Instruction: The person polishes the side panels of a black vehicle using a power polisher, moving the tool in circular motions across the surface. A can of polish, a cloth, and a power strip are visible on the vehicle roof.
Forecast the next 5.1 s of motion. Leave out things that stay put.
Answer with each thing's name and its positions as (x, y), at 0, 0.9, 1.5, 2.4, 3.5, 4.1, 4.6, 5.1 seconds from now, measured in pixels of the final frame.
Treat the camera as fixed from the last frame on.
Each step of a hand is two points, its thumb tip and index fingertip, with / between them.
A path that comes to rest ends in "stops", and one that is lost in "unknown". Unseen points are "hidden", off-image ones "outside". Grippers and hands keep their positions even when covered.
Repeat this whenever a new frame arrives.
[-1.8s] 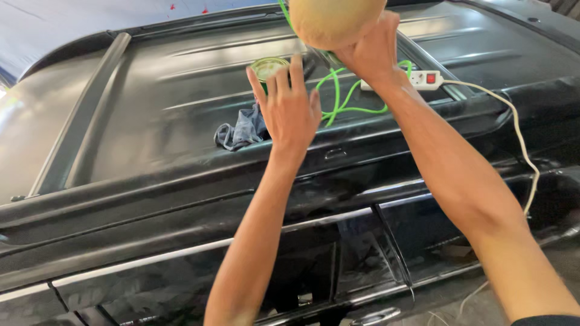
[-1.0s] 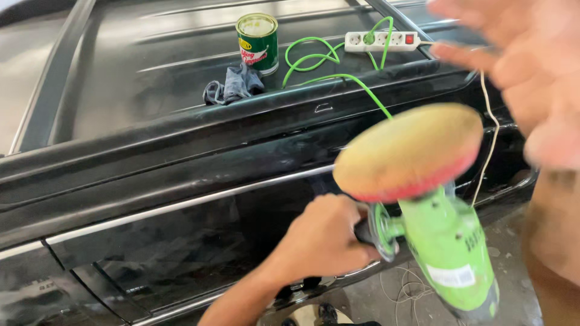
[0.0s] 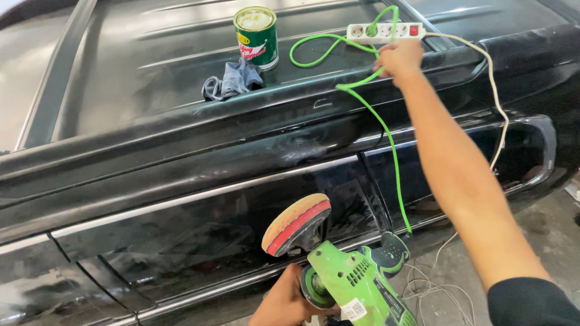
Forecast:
green power polisher with foam pad and cord: (344, 270) (335, 262) (322, 256) (331, 240) (327, 186) (274, 199) (273, 202) (301, 194)
left hand: (337, 307)/(325, 264) (328, 301)/(321, 294) (316, 290)/(314, 285) (327, 273)/(322, 270) (304, 216)/(286, 221) (250, 231)/(233, 232) (250, 233)/(234, 237) (276, 223)/(259, 226)
right hand: (383, 58)/(383, 54) (299, 227)/(300, 191) (345, 146)/(347, 116) (348, 267)/(339, 235) (336, 213)/(342, 203) (284, 229)/(288, 220) (285, 230)/(290, 222) (311, 223)/(316, 217)

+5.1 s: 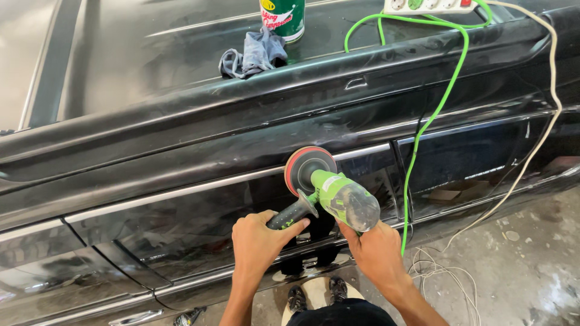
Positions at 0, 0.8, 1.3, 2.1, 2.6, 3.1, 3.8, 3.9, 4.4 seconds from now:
green power polisher with foam pad and cord: (332, 190) (371, 180) (365, 173) (297, 183) (266, 196) (215, 205) (270, 196) (280, 195) (316, 189)
left hand: (305, 222)/(283, 222) (344, 211)/(319, 215) (337, 196)/(308, 206) (270, 211)/(249, 226) (239, 225)/(223, 238) (197, 239)/(185, 256) (250, 227)/(232, 244) (258, 225)/(240, 240) (291, 217)/(270, 232)
right hand: (341, 222)/(346, 215) (378, 212)/(382, 204) (367, 203)/(371, 194) (307, 215)/(310, 208) (279, 229)/(283, 219) (242, 238)/(243, 214) (289, 227)/(295, 211) (298, 225)/(305, 209) (329, 224)/(333, 211)

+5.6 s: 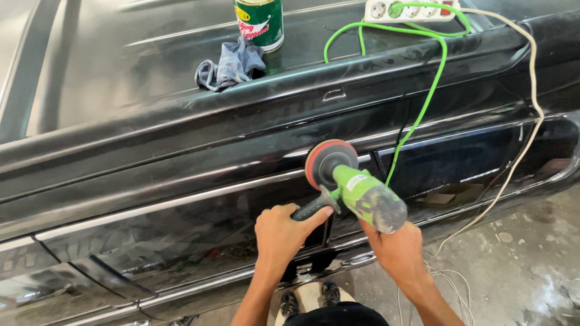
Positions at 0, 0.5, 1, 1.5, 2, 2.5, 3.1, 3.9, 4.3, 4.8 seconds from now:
green power polisher with foam pad and cord: (353, 186) (323, 179) (280, 185) (243, 195) (191, 213) (248, 208) (256, 206) (332, 194) (306, 190) (312, 195)
left hand: (329, 211)/(301, 228) (297, 207)/(272, 222) (254, 218)/(232, 233) (218, 228)/(198, 248) (175, 249)/(162, 269) (221, 243)/(207, 256) (235, 240)/(216, 260) (306, 223)/(279, 236) (279, 222)/(252, 236) (288, 226)/(260, 241)
right hand: (361, 217)/(365, 208) (331, 207)/(335, 197) (292, 216)/(296, 208) (262, 227)/(267, 219) (220, 244)/(222, 223) (264, 240)/(268, 220) (278, 240)/(281, 220) (341, 226)/(344, 209) (314, 224)/(316, 207) (324, 227)/(325, 211)

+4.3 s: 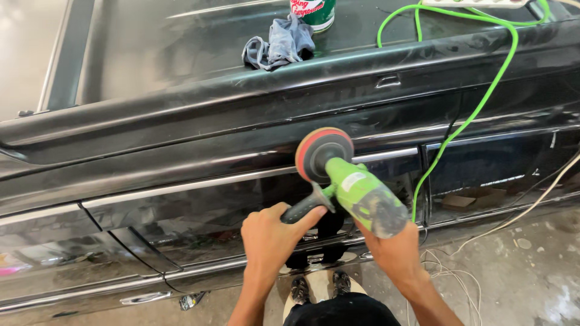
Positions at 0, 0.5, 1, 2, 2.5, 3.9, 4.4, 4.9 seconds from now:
green power polisher with foam pad and cord: (350, 181) (354, 186) (406, 172) (309, 174) (281, 179) (274, 186) (325, 176) (363, 169)
left hand: (321, 211)/(290, 224) (330, 216)/(298, 229) (372, 201)/(340, 198) (280, 208)/(259, 212) (255, 214)/(240, 217) (253, 220)/(237, 230) (299, 209)/(277, 223) (336, 201)/(313, 212)
right hand: (356, 216)/(359, 199) (365, 220)/(366, 204) (402, 199)/(406, 187) (327, 209)/(332, 194) (298, 211)/(303, 191) (293, 220)/(300, 196) (339, 211)/(346, 188) (381, 208)/(386, 198)

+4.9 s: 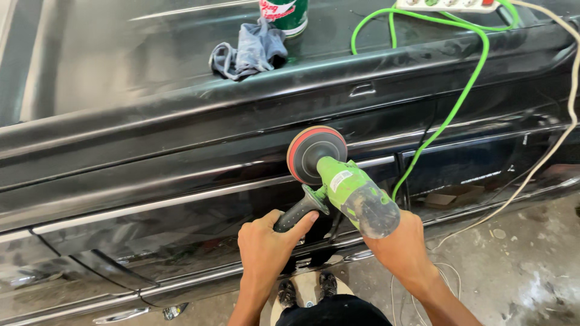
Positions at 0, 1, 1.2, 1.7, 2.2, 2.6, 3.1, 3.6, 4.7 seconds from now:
green power polisher with foam pad and cord: (341, 181) (348, 179) (333, 180) (305, 185) (277, 190) (259, 192) (235, 196) (192, 206) (358, 168)
left hand: (313, 217)/(291, 227) (319, 215)/(288, 228) (305, 217)/(277, 230) (275, 224)/(253, 235) (251, 228)/(234, 242) (234, 231)/(219, 244) (215, 235)/(202, 248) (181, 246)/(169, 260) (318, 201)/(298, 195)
right hand: (360, 221)/(365, 209) (356, 211)/(360, 193) (347, 218)/(350, 200) (327, 225)/(329, 208) (299, 220)/(305, 201) (279, 223)/(284, 201) (257, 230)/(257, 207) (221, 237)/(224, 208) (372, 205)/(376, 195)

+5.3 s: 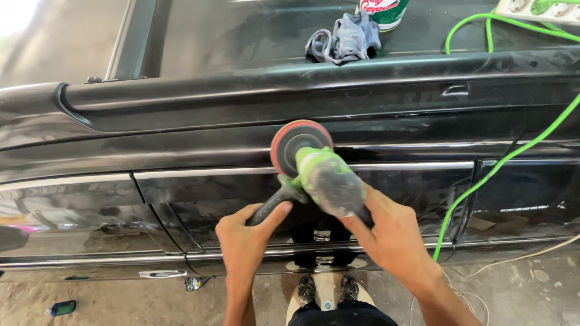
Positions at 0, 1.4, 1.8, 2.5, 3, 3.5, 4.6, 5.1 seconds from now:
green power polisher with foam pad and cord: (317, 169) (392, 127) (416, 122) (463, 124) (493, 125) (467, 121) (383, 109) (342, 106)
left hand: (285, 206)/(270, 206) (357, 175)/(349, 162) (378, 168)/(369, 156) (426, 168)/(411, 158) (451, 167)/(440, 158) (426, 165)/(416, 155) (346, 158)/(340, 147) (307, 159)/(302, 148)
right hand: (343, 212)/(350, 178) (436, 167)/(445, 127) (458, 162)/(467, 124) (506, 173)/(521, 137) (530, 173)/(550, 141) (509, 169)/(526, 132) (427, 148)/(441, 110) (385, 140)/(395, 102)

